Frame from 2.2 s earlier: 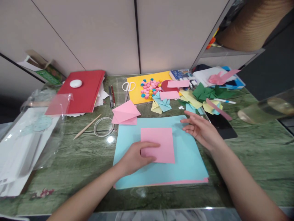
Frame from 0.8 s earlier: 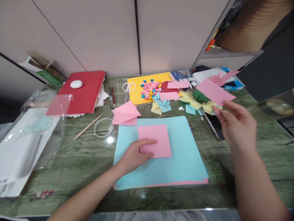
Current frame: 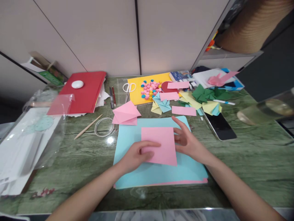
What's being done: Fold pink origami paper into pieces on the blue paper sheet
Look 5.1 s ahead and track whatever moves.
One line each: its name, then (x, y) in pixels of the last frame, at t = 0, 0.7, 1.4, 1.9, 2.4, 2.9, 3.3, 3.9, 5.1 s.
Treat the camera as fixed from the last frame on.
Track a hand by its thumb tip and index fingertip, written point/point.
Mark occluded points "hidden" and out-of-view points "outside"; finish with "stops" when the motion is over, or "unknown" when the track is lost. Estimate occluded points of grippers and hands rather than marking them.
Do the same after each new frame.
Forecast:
pink square origami paper: (159, 145) (161, 151) (154, 144) (148, 145) (148, 144) (148, 143) (148, 144) (160, 168) (161, 152)
left hand: (156, 153)/(160, 147) (153, 149)/(158, 153) (151, 149)/(152, 132) (147, 138)/(143, 135) (149, 141)/(142, 132) (149, 141)/(140, 126) (149, 142)/(146, 128) (160, 165)/(159, 138) (158, 152)/(156, 144)
right hand: (172, 144)/(172, 119) (164, 159)/(158, 145) (169, 145)/(160, 133) (167, 151)/(151, 147) (167, 152)/(151, 150) (165, 154)/(149, 152) (163, 156)/(148, 153) (161, 159)/(162, 155) (164, 144)/(163, 143)

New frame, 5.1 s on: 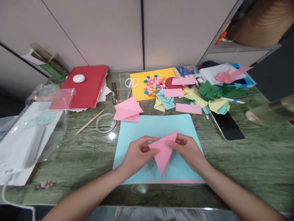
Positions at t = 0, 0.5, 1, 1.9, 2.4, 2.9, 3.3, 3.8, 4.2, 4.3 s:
pink square origami paper: (163, 150) (163, 150) (162, 150) (160, 151) (156, 148) (156, 146) stops
left hand: (160, 150)/(159, 142) (159, 150)/(158, 141) (158, 150)/(157, 141) (156, 148)/(157, 140) (152, 144)/(157, 136) (147, 157)/(151, 147) (148, 156)/(151, 148) (151, 163)/(155, 148) stops
right hand: (167, 142)/(166, 141) (174, 135)/(174, 137) (166, 147)/(163, 143) (168, 143)/(170, 129) (166, 167)/(155, 152) (166, 168)/(155, 151) stops

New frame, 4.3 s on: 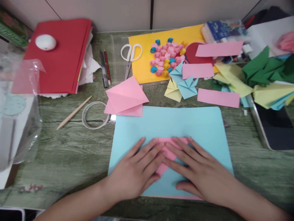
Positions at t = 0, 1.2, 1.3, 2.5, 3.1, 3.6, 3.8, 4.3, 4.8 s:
left hand: (157, 176)/(165, 154) (157, 171)/(162, 148) (156, 170)/(163, 148) (156, 172)/(163, 154) (155, 171)/(164, 154) (153, 163)/(161, 149) (155, 163)/(161, 147) (162, 178)/(160, 147) (161, 183)/(160, 147)

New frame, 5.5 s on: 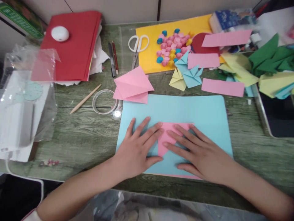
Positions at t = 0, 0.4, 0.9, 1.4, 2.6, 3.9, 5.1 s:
left hand: (163, 159)/(163, 131) (163, 159)/(164, 130) (163, 160)/(164, 131) (161, 158)/(169, 136) (158, 185)/(161, 163) (155, 186)/(162, 166) (166, 183)/(167, 159)
right hand: (178, 163)/(167, 145) (173, 180)/(163, 156) (178, 166)/(170, 149) (193, 148)/(187, 133) (197, 139)/(195, 126) (197, 138)/(194, 130) (196, 137)/(193, 131)

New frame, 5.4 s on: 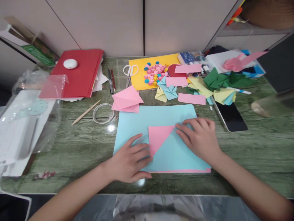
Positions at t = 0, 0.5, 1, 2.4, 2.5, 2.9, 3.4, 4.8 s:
pink square origami paper: (158, 137) (158, 136) (160, 146) (155, 144) (155, 144) (160, 152) (160, 140) (162, 137)
left hand: (150, 177)/(152, 160) (145, 158)/(153, 150) (142, 148)/(150, 139) (144, 153)/(153, 141) (145, 153)/(154, 143) (153, 163)/(162, 150) (144, 146)/(149, 135) (158, 172)/(163, 151)
right hand: (179, 132)/(178, 126) (171, 136)/(169, 130) (175, 134)/(173, 135) (175, 136)/(171, 138) (175, 137)/(171, 138) (171, 144)/(162, 145) (179, 145)/(173, 146) (174, 134)/(174, 135)

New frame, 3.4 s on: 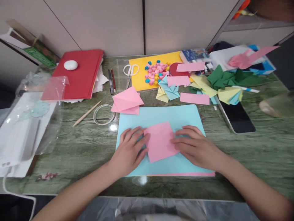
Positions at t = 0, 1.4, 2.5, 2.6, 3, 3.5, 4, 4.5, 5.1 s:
left hand: (145, 148)/(150, 137) (160, 175)/(164, 153) (159, 172)/(162, 149) (159, 173)/(161, 151) (159, 174)/(161, 152) (158, 171)/(161, 151) (158, 173)/(162, 152) stops
right hand: (181, 147)/(175, 149) (176, 136)/(176, 137) (176, 133)/(176, 136) (175, 133)/(176, 136) (175, 135)/(173, 131) (175, 132)/(172, 128) (175, 133)/(172, 131) stops

